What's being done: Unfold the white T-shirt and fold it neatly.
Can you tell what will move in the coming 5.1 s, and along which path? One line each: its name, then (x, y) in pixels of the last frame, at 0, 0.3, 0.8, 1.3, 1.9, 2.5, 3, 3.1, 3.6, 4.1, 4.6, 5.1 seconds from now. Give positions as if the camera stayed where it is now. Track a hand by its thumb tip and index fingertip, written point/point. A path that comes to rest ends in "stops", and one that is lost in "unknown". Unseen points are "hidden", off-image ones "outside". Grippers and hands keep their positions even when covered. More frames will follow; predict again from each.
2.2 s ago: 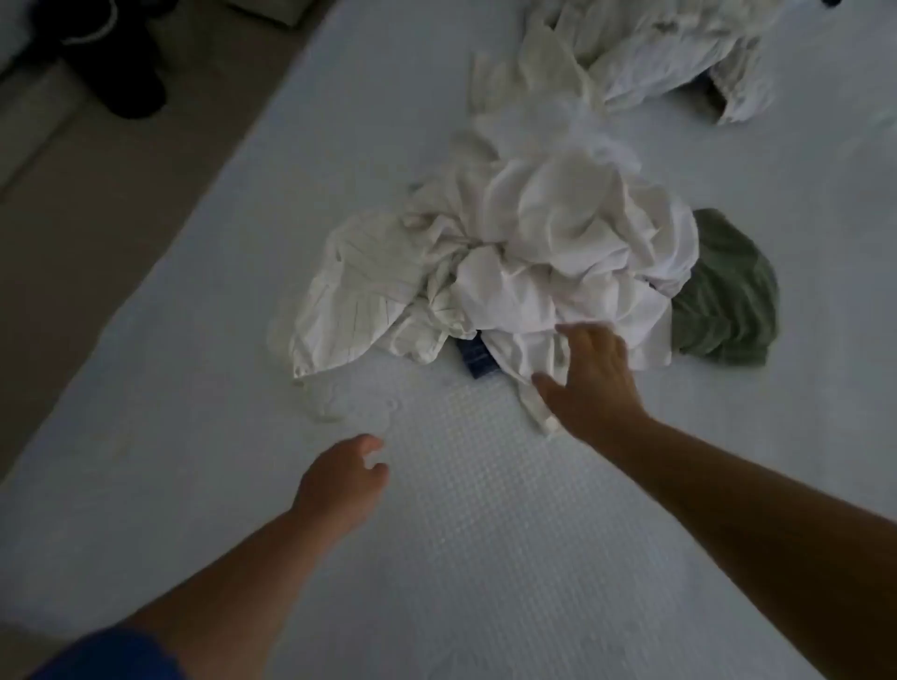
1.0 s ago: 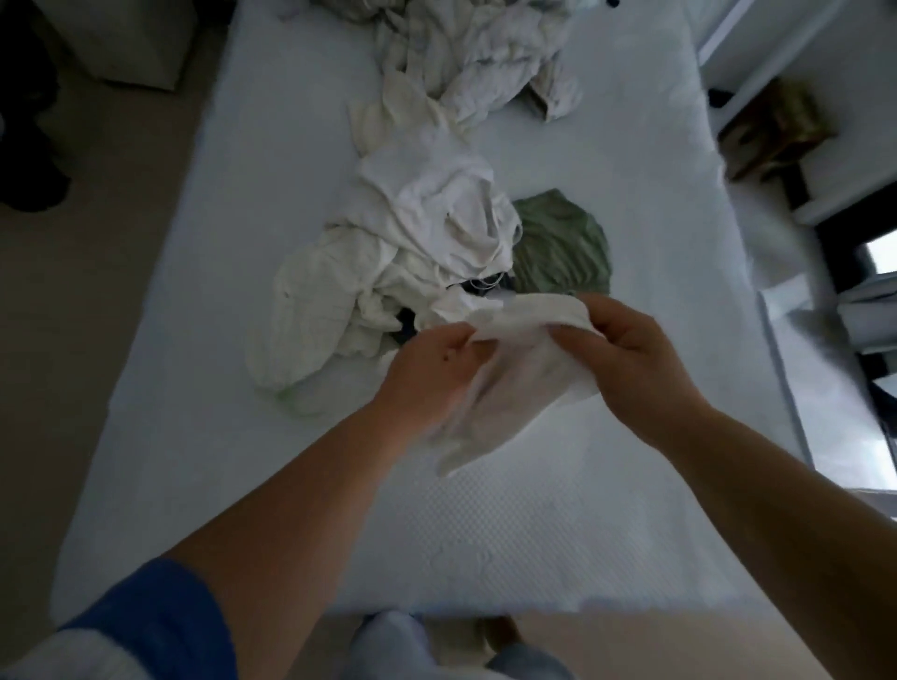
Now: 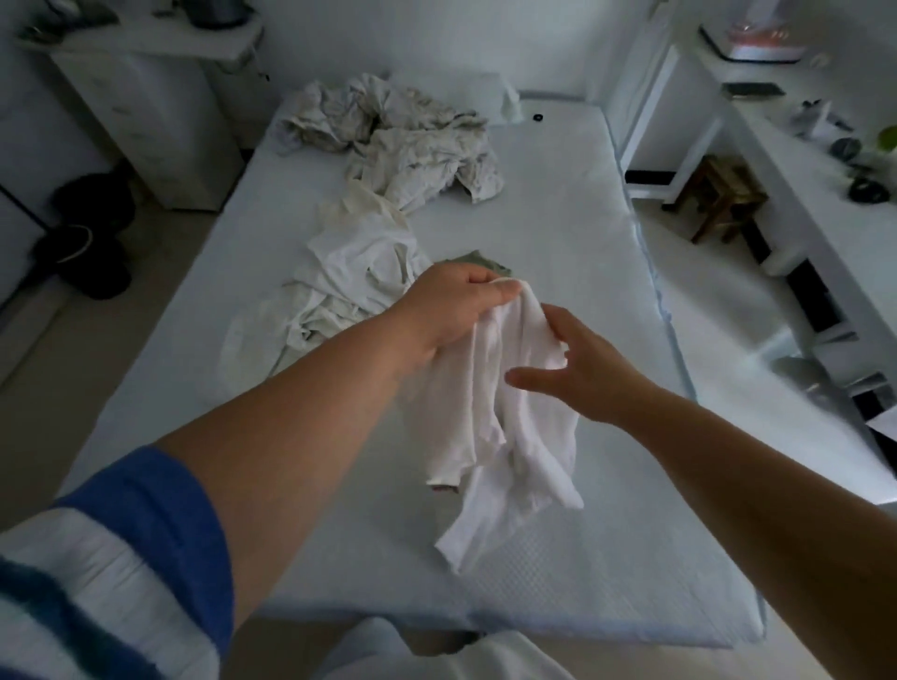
white T-shirt with red cartoon print: (493, 414) (486, 400) (445, 410) (505, 405) (586, 421) (515, 457) (491, 434) (524, 424) (532, 445) (515, 445) (543, 425) (582, 436)
left hand: (522, 282)/(514, 302) (501, 395)/(496, 343) (505, 285)/(497, 293) (505, 402)/(522, 398) (558, 344)/(582, 351) (536, 334)/(546, 334) (496, 367)/(510, 372) (501, 389)/(519, 386) (456, 387)/(394, 396) (430, 314)/(440, 319) (465, 297)/(453, 303) (453, 311)/(448, 302)
right hand: (504, 370)/(525, 316) (542, 299)/(522, 279) (458, 358)/(488, 265) (555, 303)/(526, 305) (688, 325)/(682, 321) (553, 384)/(564, 313) (533, 284)/(531, 288) (567, 258)/(561, 262) (641, 305)/(654, 305) (671, 351)/(677, 343) (714, 240)/(710, 245) (740, 265)/(772, 285)

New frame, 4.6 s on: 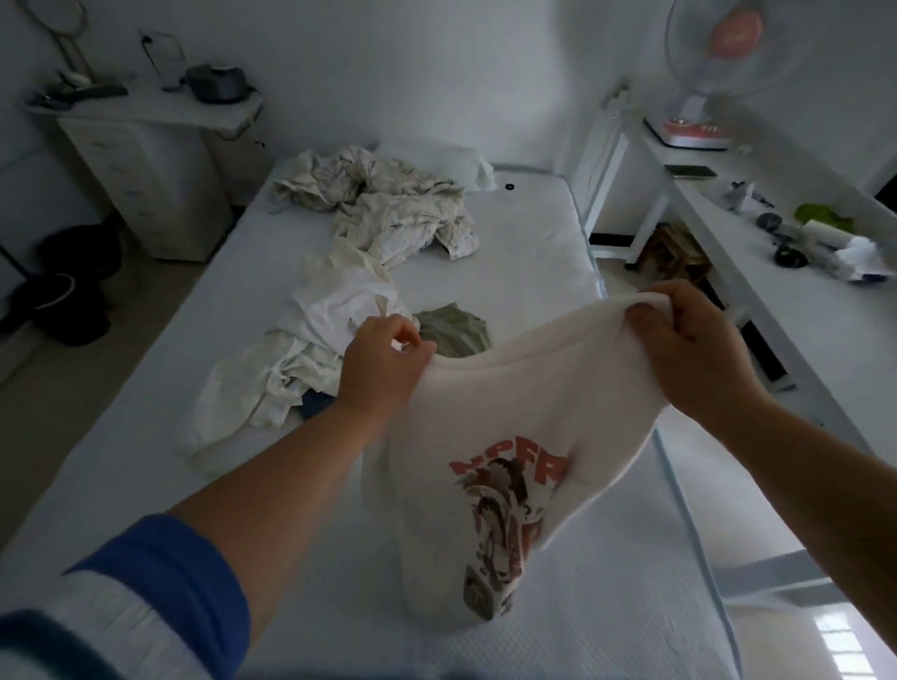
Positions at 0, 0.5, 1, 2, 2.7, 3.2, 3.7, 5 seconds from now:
white T-shirt with red cartoon print: (502, 456) (535, 464) (509, 477) (567, 481) (667, 463) (473, 533) (391, 524) (460, 525)
left hand: (435, 343)/(424, 347) (424, 355)/(420, 347) (381, 350)/(387, 351) (438, 384)/(416, 407) (481, 413)/(469, 440) (296, 551)/(296, 576) (250, 560)/(252, 568) (474, 437)/(479, 421)
right hand: (634, 297)/(631, 301) (655, 317)/(682, 333) (676, 408)/(677, 400) (820, 355)/(793, 346) (686, 253)/(676, 252) (422, 399)/(421, 400) (337, 424)/(342, 399) (586, 476)/(593, 461)

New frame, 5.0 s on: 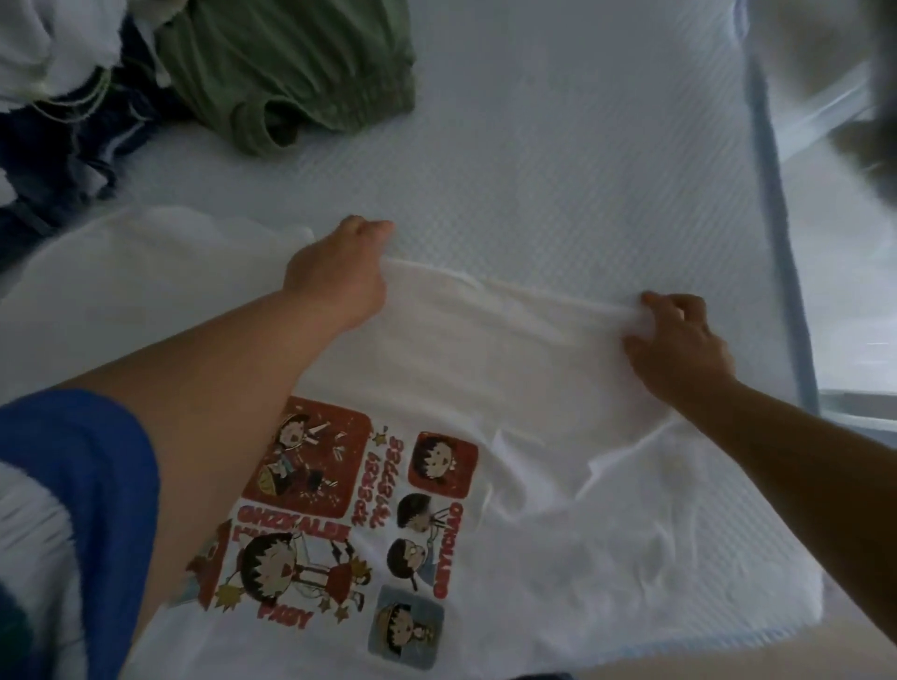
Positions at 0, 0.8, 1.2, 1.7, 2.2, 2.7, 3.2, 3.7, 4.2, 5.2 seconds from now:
white T-shirt with red cartoon print: (357, 470) (375, 465) (410, 391) (418, 383) (414, 405) (439, 453) (431, 428) (462, 497) (436, 475) (443, 479)
left hand: (373, 274)/(387, 230) (393, 235)/(373, 246) (415, 164)/(394, 172) (493, 345)/(489, 308) (562, 651)/(559, 553) (623, 645)/(606, 518) (568, 442)/(534, 435) (641, 593)/(590, 543) (535, 646)/(543, 602) (543, 555)/(536, 508)
right hand: (626, 333)/(643, 294) (725, 308)/(742, 335) (745, 189)/(752, 197) (732, 365)/(750, 357) (679, 526)/(687, 503) (720, 469)/(722, 482) (626, 485)/(643, 441) (763, 493)/(765, 538) (693, 670)/(707, 668) (741, 555)/(744, 567)

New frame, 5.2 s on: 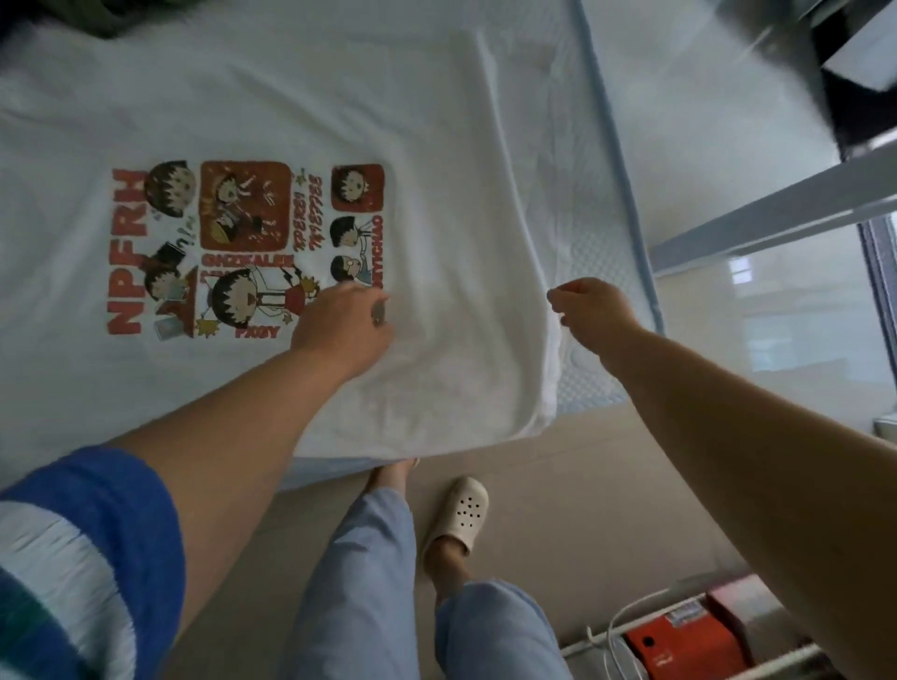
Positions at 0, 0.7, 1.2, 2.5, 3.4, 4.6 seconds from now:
white T-shirt with red cartoon print: (280, 252) (311, 221) (331, 212) (336, 204) (349, 213) (283, 294)
left hand: (385, 317)/(385, 292) (375, 103)/(374, 78) (358, 18)/(353, 21) (481, 240)/(474, 180) (548, 268)/(549, 205) (189, 507)/(182, 481)
right hand: (545, 293)/(547, 302) (527, 64)/(533, 71) (556, 15)/(564, 6) (522, 256)/(537, 272) (555, 297)/(568, 310) (424, 462)/(426, 444)

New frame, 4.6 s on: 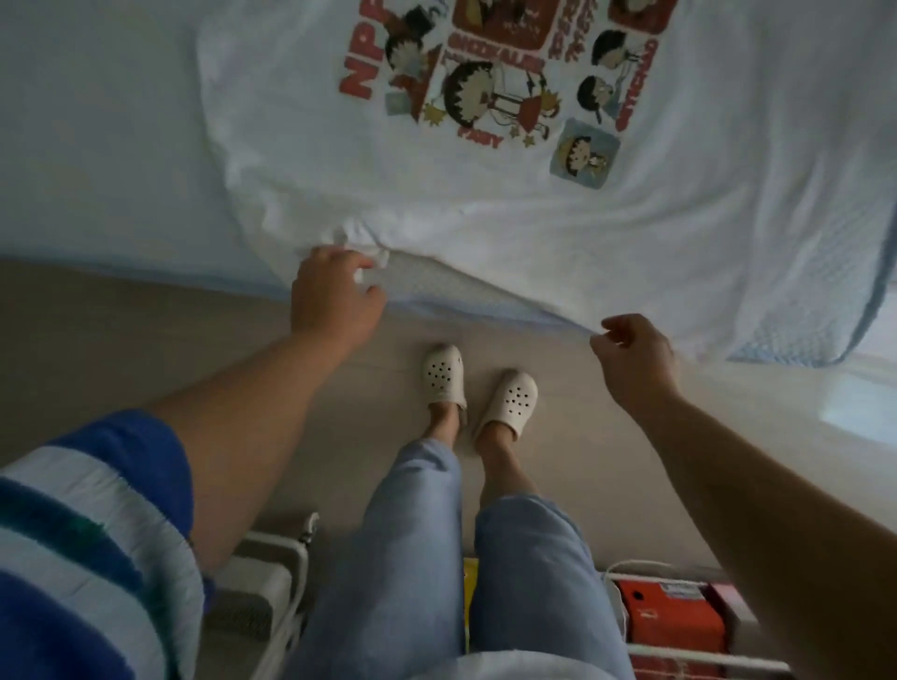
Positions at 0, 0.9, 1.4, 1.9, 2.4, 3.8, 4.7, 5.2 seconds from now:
white T-shirt with red cartoon print: (540, 98) (377, 91) (391, 79) (357, 115) (396, 87) (360, 10) outside (424, 5)
left hand: (364, 284)/(360, 259) (210, 205)/(220, 216) (228, 306)/(243, 323) (238, 253)/(253, 263) (234, 267)/(238, 280) (183, 20)/outside outside outside
right hand: (588, 333)/(591, 318) (369, 260)/(352, 261) (355, 316)/(351, 332) (371, 284)/(374, 286) (385, 298)/(403, 302) outside outside outside

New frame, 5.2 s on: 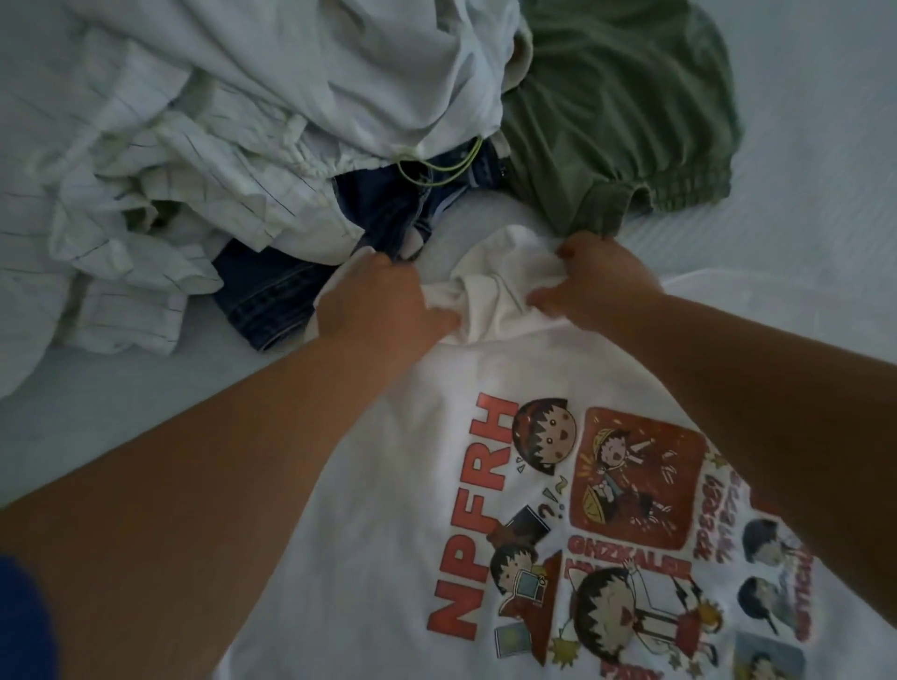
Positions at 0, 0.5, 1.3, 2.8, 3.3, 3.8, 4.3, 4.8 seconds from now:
white T-shirt with red cartoon print: (638, 526) (641, 524) (687, 562) (665, 588) (668, 590) (657, 607) (641, 602) (633, 620)
left hand: (457, 306)/(410, 279) (427, 371)/(434, 363) (447, 330)/(431, 342) (415, 459)/(427, 475) (414, 479)/(408, 505) (410, 554)/(402, 555) (388, 310)/(354, 315) (366, 442)/(361, 452)
right hand: (530, 295)/(555, 255) (504, 259)/(511, 203) (504, 423)/(529, 391) (564, 464)/(591, 422) (644, 557)/(629, 551) (552, 587)/(559, 584) (570, 501)/(577, 513) (571, 562)/(564, 569)

